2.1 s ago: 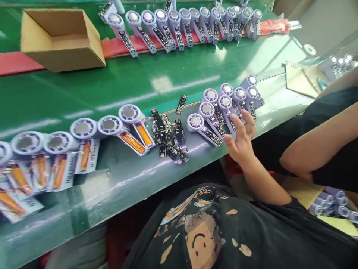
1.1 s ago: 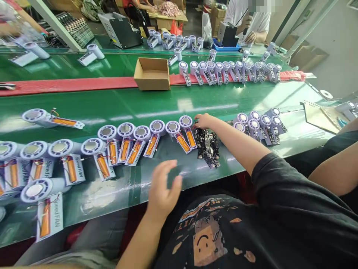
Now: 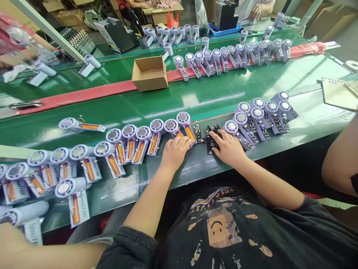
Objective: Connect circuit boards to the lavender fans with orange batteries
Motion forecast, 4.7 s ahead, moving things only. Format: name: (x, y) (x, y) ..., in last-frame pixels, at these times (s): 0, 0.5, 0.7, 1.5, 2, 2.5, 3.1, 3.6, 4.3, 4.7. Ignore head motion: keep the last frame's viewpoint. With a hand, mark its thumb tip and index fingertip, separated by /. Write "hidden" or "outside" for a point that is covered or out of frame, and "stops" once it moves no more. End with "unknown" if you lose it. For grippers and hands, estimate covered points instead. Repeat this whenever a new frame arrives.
lavender fan with orange battery: (175, 132) (184, 159) (185, 158) (195, 166) (196, 165) (196, 166) (196, 166) (192, 167) (194, 165) (195, 164)
narrow black circuit board: hidden hidden hidden hidden hidden (210, 146) (179, 153) (183, 190) hidden hidden
left hand: (184, 146)/(192, 142) (203, 169)/(207, 163) (192, 169)/(194, 159) (190, 167)/(191, 169) (190, 169)/(191, 170) (205, 149)/(209, 147) (177, 161)/(173, 158) (192, 188)/(192, 186) (186, 172)/(188, 172) (196, 173)/(200, 167)
right hand: (214, 147)/(210, 133) (205, 158)/(199, 148) (201, 170)/(194, 162) (208, 158)/(206, 160) (207, 166)/(202, 160) (196, 178)/(193, 179) (210, 167)/(204, 166) (201, 163)/(196, 166) (205, 160)/(199, 160) (207, 158)/(202, 157)

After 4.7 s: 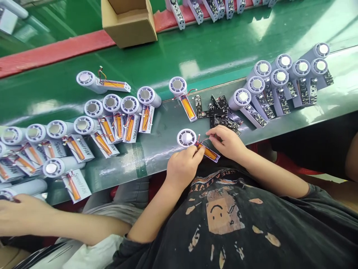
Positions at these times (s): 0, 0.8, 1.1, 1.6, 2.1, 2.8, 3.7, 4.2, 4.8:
lavender fan with orange battery: (196, 144) (191, 144) (191, 144) (191, 145) (188, 141) (187, 140) (192, 145) (193, 145) (193, 142)
narrow black circuit board: hidden (178, 161) (176, 160) (177, 160) (175, 153) (182, 155) (184, 153) (179, 154) hidden
left hand: (198, 153)/(203, 147) (186, 154)/(187, 151) (187, 157)/(184, 150) (179, 161)/(178, 154) (185, 155)/(188, 156) (183, 156)/(181, 147) (184, 155)/(180, 147) (181, 158)/(178, 149) (187, 160)/(194, 151)
right hand: (211, 137)/(205, 136) (190, 153)/(187, 153) (188, 153)/(186, 152) (189, 151)/(186, 153) (190, 152)/(188, 153) (187, 150)/(190, 153) (189, 157)/(190, 150) (201, 130)/(199, 136) (191, 147)/(191, 146)

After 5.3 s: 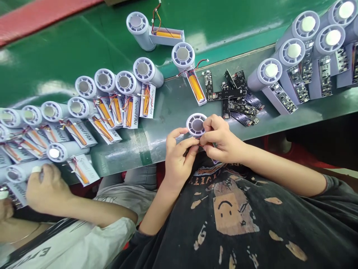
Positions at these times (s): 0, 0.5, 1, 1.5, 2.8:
lavender fan with orange battery: (197, 129) (202, 135) (201, 132) (201, 133) (202, 135)
left hand: (195, 145)/(199, 141) (195, 145)/(190, 138) (196, 146)/(193, 139) (197, 148)/(194, 140) (197, 150)/(199, 148)
right hand: (205, 145)/(202, 149) (201, 140)/(198, 141) (200, 137)/(201, 143) (202, 139)/(203, 144) (203, 145)/(199, 148)

